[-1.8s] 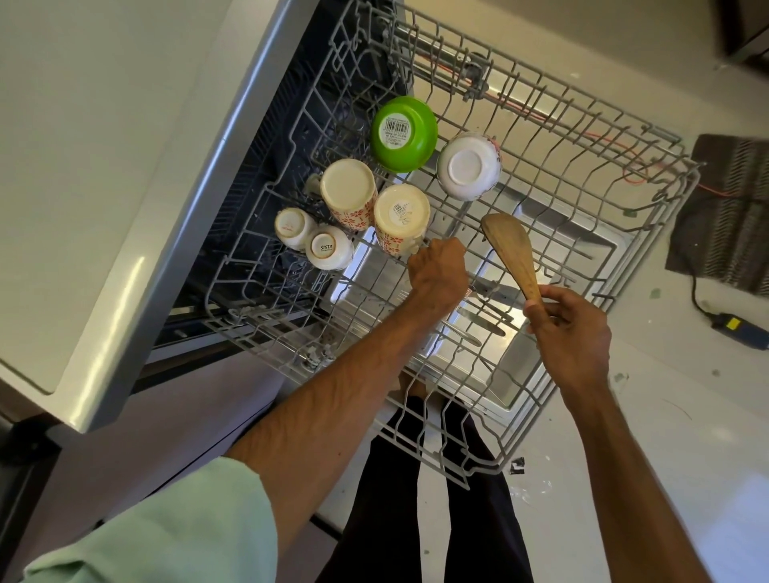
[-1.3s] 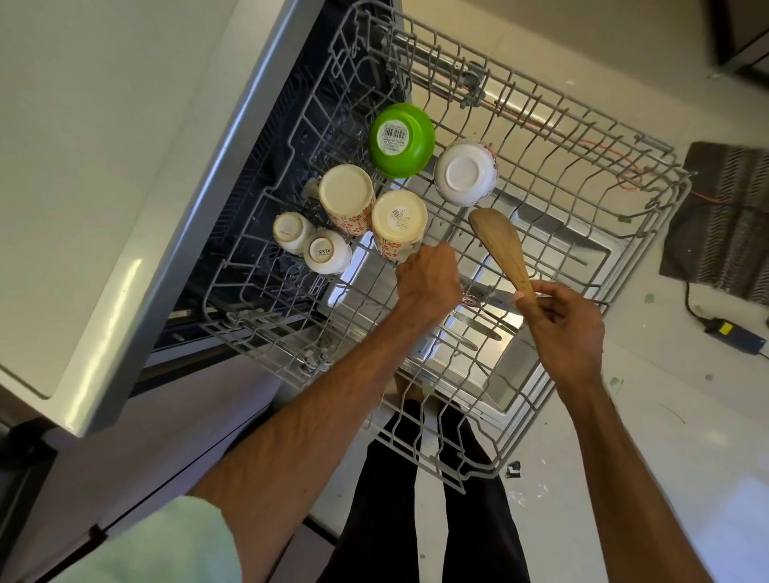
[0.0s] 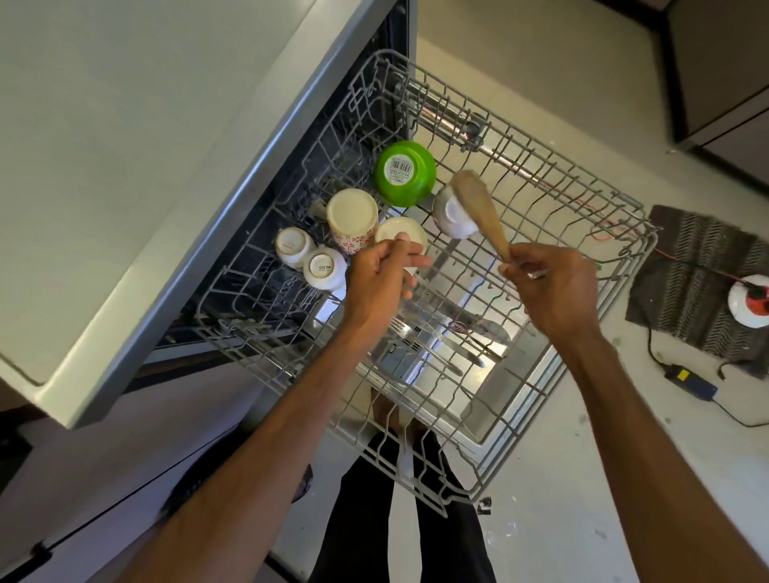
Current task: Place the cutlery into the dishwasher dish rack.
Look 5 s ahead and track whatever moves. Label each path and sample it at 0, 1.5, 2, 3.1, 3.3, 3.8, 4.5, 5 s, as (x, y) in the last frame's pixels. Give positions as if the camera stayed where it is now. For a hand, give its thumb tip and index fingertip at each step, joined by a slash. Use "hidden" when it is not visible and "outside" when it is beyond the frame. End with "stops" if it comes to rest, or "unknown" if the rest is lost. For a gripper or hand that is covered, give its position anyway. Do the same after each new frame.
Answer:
wooden spatula: (485, 219) (383, 379) (374, 396) (247, 271) stops
grey wire dish rack with cups and bowls: (427, 276) (427, 276) (427, 276) (427, 276) (427, 276) (408, 265) (310, 193) (288, 185)
left hand: (402, 238)/(419, 254) (326, 344)/(337, 346) (282, 441)/(305, 442) (526, 520)/(538, 524) (594, 456)/(617, 497) (493, 393)/(514, 393) (369, 307)/(362, 292) (300, 251)/(275, 237)
right hand: (504, 264)/(506, 248) (406, 427)/(410, 401) (407, 462)/(399, 449) (636, 475)/(629, 455) (627, 399)/(623, 402) (560, 289)/(555, 294) (411, 232)/(418, 223) (385, 223)/(368, 211)

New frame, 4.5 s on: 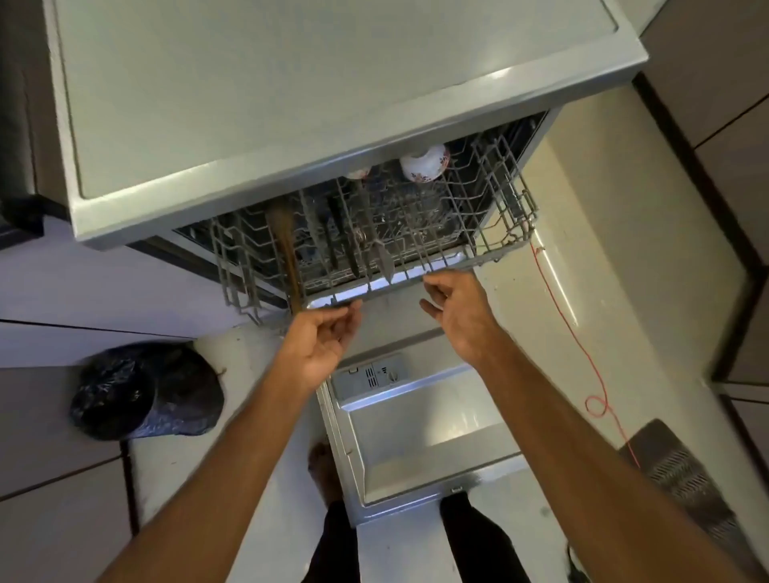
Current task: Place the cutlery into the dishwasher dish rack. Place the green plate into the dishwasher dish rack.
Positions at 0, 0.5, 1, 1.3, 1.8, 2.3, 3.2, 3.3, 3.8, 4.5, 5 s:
grey wire dish rack with cups and bowls: (370, 204) (361, 188) (350, 199) stops
grey wire dish rack with plate tines: hidden (373, 234) (373, 234) (373, 234) (380, 233) (390, 274) (410, 350) stops
left hand: (349, 317)/(354, 303) (332, 240)/(323, 217) (332, 280)/(334, 263) (347, 302)/(344, 276) (361, 291)/(364, 251) (390, 378)/(395, 337) (414, 498)/(422, 462) (408, 497)/(416, 458) (224, 516)/(229, 505) outside unknown
right hand: (422, 285)/(431, 282) (409, 265)/(405, 248) (419, 302)/(418, 292) (406, 297)/(418, 263) (386, 277)/(386, 242) (417, 362)/(415, 333) (460, 480)/(456, 456) (461, 487)/(460, 460) (374, 508)/(378, 475) outside outside

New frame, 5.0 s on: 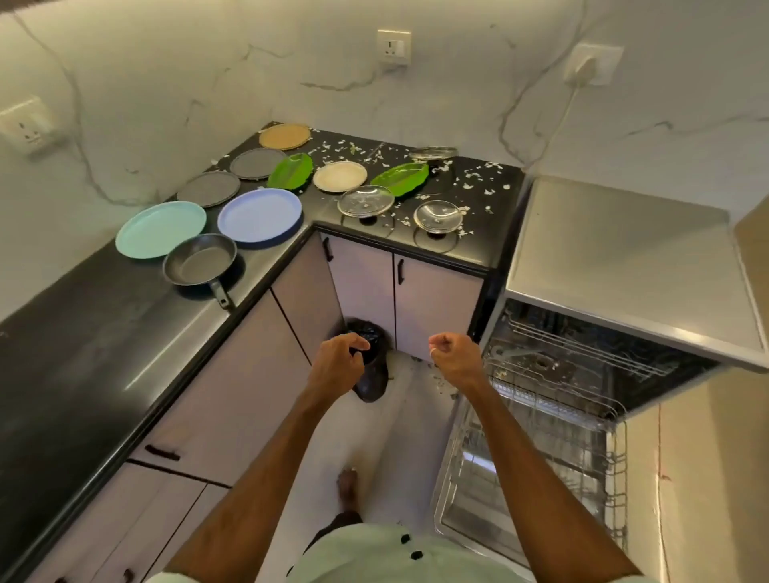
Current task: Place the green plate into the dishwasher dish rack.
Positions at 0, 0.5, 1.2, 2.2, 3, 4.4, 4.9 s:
green leaf-shaped plate: (400, 179) (400, 179) (400, 179) (400, 177) (373, 151) (346, 141) (355, 140)
green leaf-shaped plate: (291, 172) (291, 172) (291, 172) (291, 172) (291, 172) (293, 139) (305, 130)
left hand: (354, 354)/(366, 347) (305, 296)/(315, 291) (269, 254)/(280, 254) (332, 180)/(339, 179) (316, 179)/(323, 180) (280, 130)/(283, 131) (289, 101)/(290, 105)
right hand: (436, 351)/(432, 345) (364, 292)/(363, 287) (329, 237)/(328, 231) (405, 193)/(407, 195) (378, 160)/(376, 156) (352, 146)/(350, 149) (363, 145)/(361, 150)

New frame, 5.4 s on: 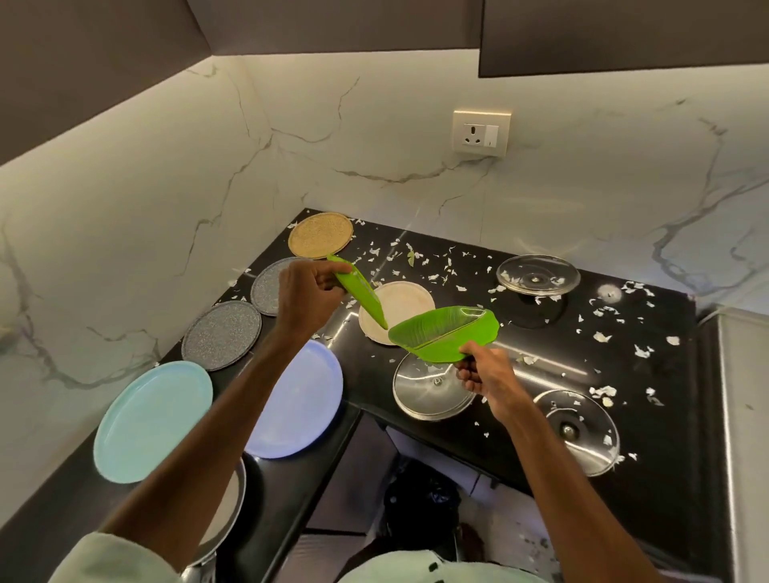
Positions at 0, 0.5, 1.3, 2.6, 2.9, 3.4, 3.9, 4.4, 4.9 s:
green leaf-shaped plate: (445, 333) (452, 376) outside outside outside outside outside outside outside
green leaf-shaped plate: (359, 290) (374, 336) outside outside outside outside outside outside outside
left hand: (344, 286)/(346, 267) (358, 306)/(350, 287) outside outside outside outside outside outside outside
right hand: (461, 351)/(458, 358) (466, 412)/(459, 429) outside outside outside outside outside outside outside

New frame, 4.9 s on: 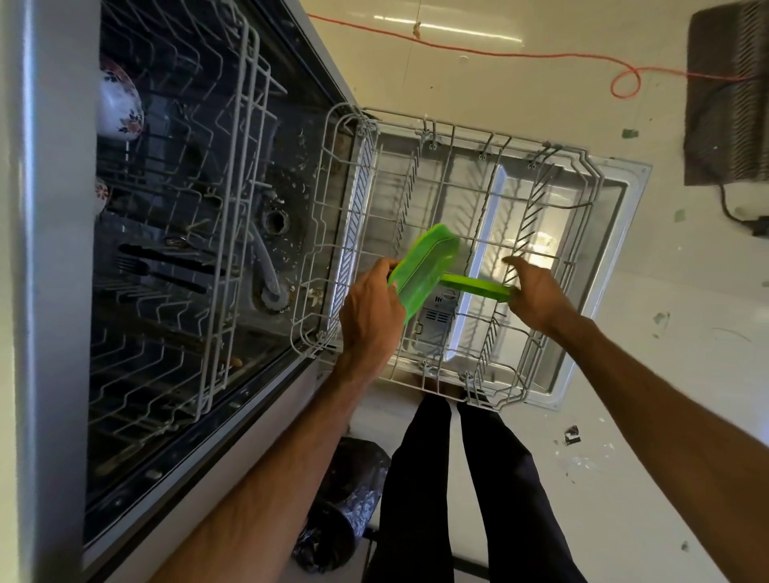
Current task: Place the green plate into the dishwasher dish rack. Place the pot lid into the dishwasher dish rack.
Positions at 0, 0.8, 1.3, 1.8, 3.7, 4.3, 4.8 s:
green leaf-shaped plate: (422, 270) (510, 231) (508, 242) (502, 243) (490, 285) (490, 285) hidden
left hand: (392, 283)/(397, 264) (469, 199)/(461, 208) (472, 213)/(468, 209) (423, 280)/(425, 265) (370, 420)/(387, 400) outside outside
right hand: (514, 298)/(509, 260) (555, 230)/(543, 227) (556, 233)/(541, 227) (551, 238)/(533, 227) (473, 418)/(453, 415) outside outside

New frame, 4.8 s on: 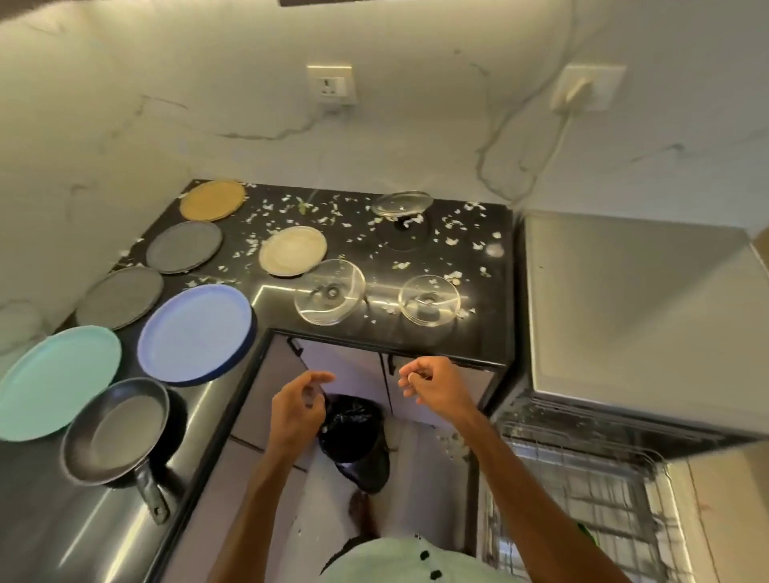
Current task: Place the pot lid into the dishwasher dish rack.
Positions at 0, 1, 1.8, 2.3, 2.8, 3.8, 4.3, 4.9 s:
small glass pot lid: (429, 301) (427, 297) (316, 262) (261, 281) (276, 292) (515, 475) (678, 576) (663, 566)
large glass pot lid: (329, 292) (329, 292) (329, 292) (329, 289) (351, 279) (585, 550) outside outside
left hand: (316, 400)/(331, 381) (335, 308)/(345, 302) (301, 263)/(304, 256) (243, 284)/(246, 279) (257, 290)/(265, 285) (516, 452)/(519, 459) (680, 553)/(678, 546) (669, 556)/(673, 553)
right hand: (419, 379)/(406, 380) (429, 312)/(434, 315) (338, 240)/(337, 240) (354, 293)/(352, 291) (379, 292)/(380, 281) outside/(620, 580) outside outside

